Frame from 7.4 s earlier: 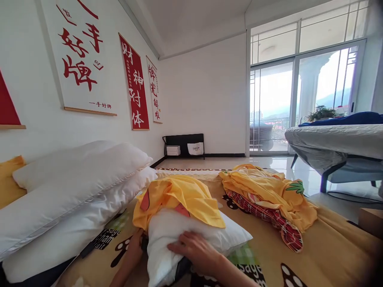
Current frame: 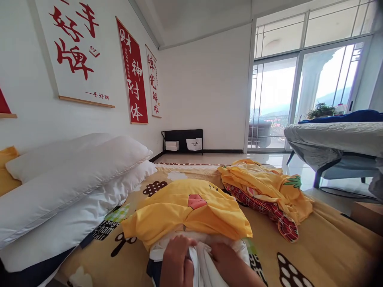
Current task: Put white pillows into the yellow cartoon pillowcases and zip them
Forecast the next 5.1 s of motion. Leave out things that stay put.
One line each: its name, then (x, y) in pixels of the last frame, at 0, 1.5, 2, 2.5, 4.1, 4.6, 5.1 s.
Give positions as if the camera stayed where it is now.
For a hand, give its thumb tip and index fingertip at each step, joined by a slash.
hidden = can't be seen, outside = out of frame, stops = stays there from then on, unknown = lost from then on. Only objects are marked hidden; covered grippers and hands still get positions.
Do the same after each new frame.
white pillow with navy trim: (200, 254) (206, 250) (204, 246) (197, 244) (197, 243) (195, 234) (201, 227)
yellow rabbit-print pillowcase: (189, 209) (189, 209) (189, 209) (189, 209) (193, 200) (195, 194) (194, 194)
left hand: (188, 255)/(196, 246) (193, 224)/(197, 228) (188, 232)/(193, 227) (167, 233)/(167, 224) (162, 238)/(164, 225) (171, 214)/(169, 210) (169, 218)/(170, 217)

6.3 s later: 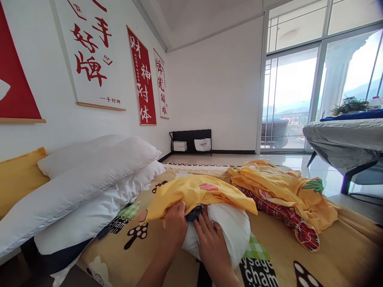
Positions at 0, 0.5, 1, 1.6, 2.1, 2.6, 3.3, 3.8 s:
white pillow with navy trim: (217, 223) (221, 217) (212, 246) (186, 224) (194, 218) (191, 205) (172, 225) (186, 221)
yellow rabbit-print pillowcase: (197, 194) (192, 194) (195, 203) (186, 192) (186, 195) (197, 163) (182, 195) (247, 248)
left hand: (178, 212)/(186, 209) (189, 218)/(191, 228) (183, 225)/(185, 224) (171, 199)/(175, 198) (185, 218)/(190, 226) (178, 167)/(177, 171) (141, 203)/(143, 203) (160, 180)/(157, 182)
right hand: (200, 230)/(192, 220) (188, 218)/(178, 208) (227, 269)/(223, 243) (175, 252)/(168, 224) (172, 209)/(172, 204) (179, 167)/(177, 159) (233, 201)/(228, 199) (273, 183)/(267, 186)

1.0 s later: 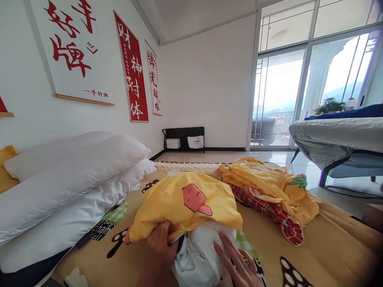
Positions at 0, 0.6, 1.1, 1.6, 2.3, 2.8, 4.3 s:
white pillow with navy trim: (202, 251) (174, 230) (185, 221) (178, 211) (159, 230) (174, 226) (190, 210)
yellow rabbit-print pillowcase: (186, 206) (175, 195) (174, 199) (187, 164) (171, 197) (237, 257) (207, 256)
left hand: (172, 231)/(174, 229) (159, 203)/(163, 202) (173, 225)/(177, 234) (164, 169)/(163, 174) (124, 208)/(126, 208) (147, 182)/(143, 184) (147, 206)/(148, 207)
right hand: (217, 275)/(214, 248) (162, 262)/(155, 231) (160, 212)/(161, 207) (168, 168)/(166, 159) (224, 202)/(220, 200) (264, 183)/(259, 186) (232, 208)/(239, 215)

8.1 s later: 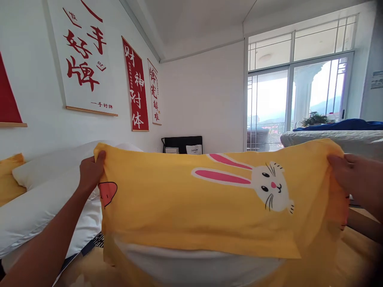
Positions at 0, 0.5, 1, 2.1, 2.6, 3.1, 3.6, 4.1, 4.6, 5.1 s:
white pillow with navy trim: (200, 265) (190, 228) (190, 223) (188, 211) (186, 203) (184, 211) (184, 211) (181, 200) (178, 203) (181, 184)
yellow rabbit-print pillowcase: (218, 211) (204, 239) (201, 243) (200, 246) (199, 241) (199, 251) (192, 248) (194, 252) (189, 259) (196, 241)
left hand: (104, 154)/(100, 166) (139, 174)/(136, 182) (141, 181)/(139, 187) (131, 243)/(135, 230) (130, 226)/(135, 228) (115, 240)/(114, 240) (155, 221)/(151, 232) (149, 191)/(143, 202) (147, 196)/(138, 203) (147, 174)/(140, 184)

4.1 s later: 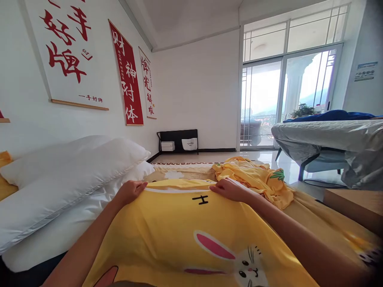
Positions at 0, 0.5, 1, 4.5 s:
white pillow with navy trim: (178, 191) (176, 193) (178, 175) (181, 201)
yellow rabbit-print pillowcase: (191, 235) (187, 242) (193, 226) (179, 224)
left hand: (147, 183)/(142, 193) (145, 188)/(137, 195) (145, 167)/(138, 177) (217, 237)/(219, 220)
right hand: (209, 185)/(222, 196) (206, 184)/(217, 188) (210, 171)/(216, 178) (222, 201)/(220, 191)

